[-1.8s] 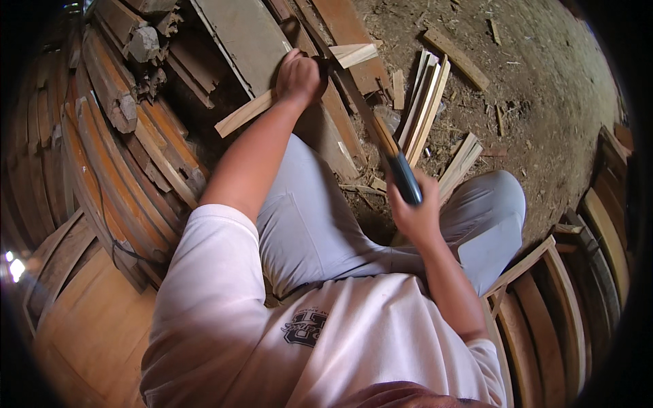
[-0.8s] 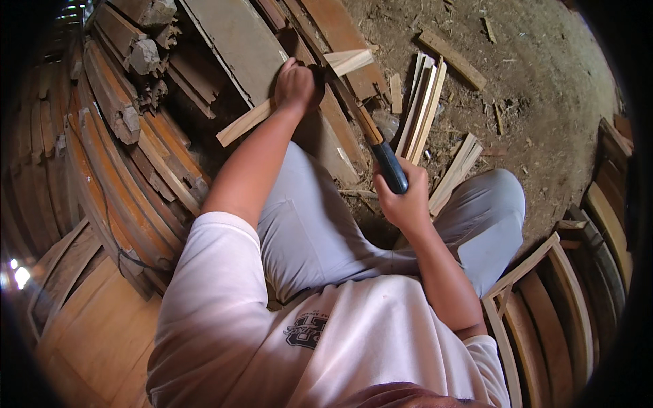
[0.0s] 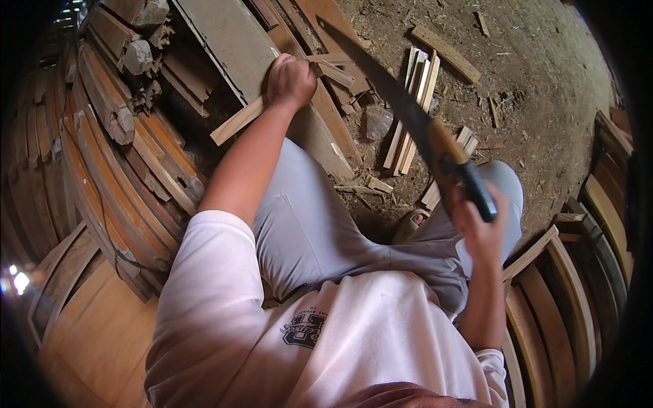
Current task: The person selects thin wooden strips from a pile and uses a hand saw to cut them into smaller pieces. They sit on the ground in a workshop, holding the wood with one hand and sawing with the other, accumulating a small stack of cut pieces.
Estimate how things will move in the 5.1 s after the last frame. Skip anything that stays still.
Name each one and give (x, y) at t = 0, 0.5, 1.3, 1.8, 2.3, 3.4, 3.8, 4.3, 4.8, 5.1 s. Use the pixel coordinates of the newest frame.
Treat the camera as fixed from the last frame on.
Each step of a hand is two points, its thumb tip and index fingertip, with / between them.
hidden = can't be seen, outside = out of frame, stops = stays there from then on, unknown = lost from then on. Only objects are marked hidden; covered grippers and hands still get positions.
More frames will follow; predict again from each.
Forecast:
hand saw with black handle: (420, 128) (513, 72) (526, 92) (523, 95) (524, 96) (453, 71) (438, 88) (445, 84) (440, 85) (435, 87)
pale wooden strip: (260, 106) (271, 92) (447, 168) (445, 177) stops
long thin wooden strips: hidden hidden hidden (414, 125) (411, 110) (419, 94) (413, 89) (391, 70) (390, 75) (386, 75)
left hand: (311, 66)/(306, 73) (299, 60)/(302, 58) (449, 126)/(444, 123) (431, 93)/(430, 88) (420, 109)/(410, 97) (418, 42)/(421, 60) (384, 16)/(394, 33) (339, 13)/(362, 23) (336, 15)/(354, 27) (337, 11)/(354, 27)
right hand: (464, 197)/(462, 192) (507, 99)/(506, 108) (521, 107)/(515, 117) (521, 106)/(515, 117) (521, 107)/(515, 119) (440, 123)/(455, 116) (424, 119)/(433, 106) (427, 118)/(453, 120) (427, 121)/(450, 124) (424, 126)/(444, 122)

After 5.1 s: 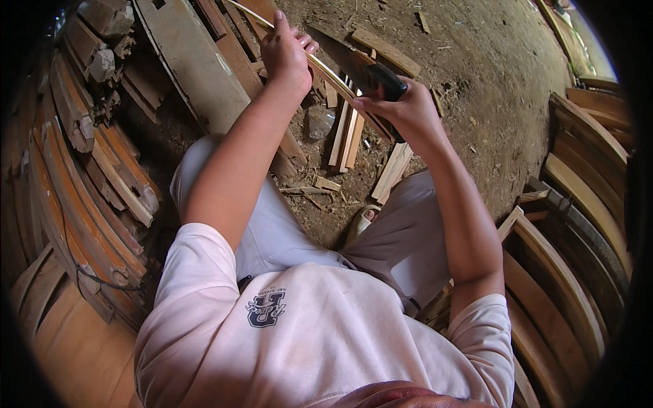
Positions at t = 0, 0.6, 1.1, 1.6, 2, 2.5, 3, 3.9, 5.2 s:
hand saw with black handle: (363, 69) (360, 74) (361, 71) (367, 71) (362, 75) (423, 61) (419, 75) (399, 78) (417, 141)
long thin wooden strips: (316, 65) (316, 68) (316, 71) (320, 73) (318, 68) (340, 31) (342, 84) (344, 91) (319, 92)
left hand: (274, 13)/(289, 27) (259, 19)/(282, 32) (263, 24)/(284, 34) (263, 25)/(286, 34) (274, 17)/(294, 31) (344, 41)/(336, 33) (377, 84)/(358, 72) (374, 90)/(358, 75) (352, 72)/(342, 67)
right hand: (355, 106)/(377, 103) (355, 113)/(373, 108) (354, 113)/(372, 107) (356, 107)/(378, 109) (357, 110)/(382, 110) (439, 106)/(444, 122) (441, 156)/(445, 164) (412, 152)/(421, 170) (441, 228)/(448, 236)

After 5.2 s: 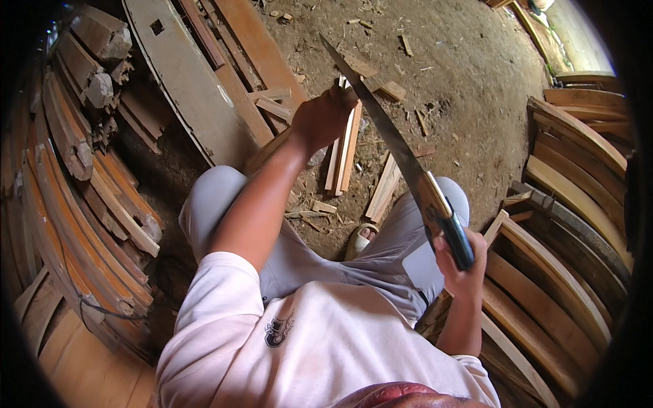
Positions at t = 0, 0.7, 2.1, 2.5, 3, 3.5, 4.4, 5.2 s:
hand saw with black handle: (410, 168) (412, 156) (446, 97) (446, 98) (441, 100) (437, 95) (434, 79) (433, 84)
long thin wooden strips: (316, 122) (326, 129) (370, 138) (369, 137) (363, 136) (353, 131) (373, 133) (367, 127)
left hand: (347, 104)/(336, 98) (370, 125)/(357, 111) (388, 144)/(374, 126) (388, 141)/(375, 122) (391, 139)/(378, 118) (391, 136)/(381, 118) (419, 140)/(412, 126) (409, 132)/(405, 122)
right hand: (435, 241)/(441, 247) (428, 220)/(435, 223) (450, 113)/(448, 115) (450, 111)/(449, 111) (449, 109)/(449, 108) (449, 104)/(446, 105) (481, 110)/(472, 113) (475, 107)/(467, 110)

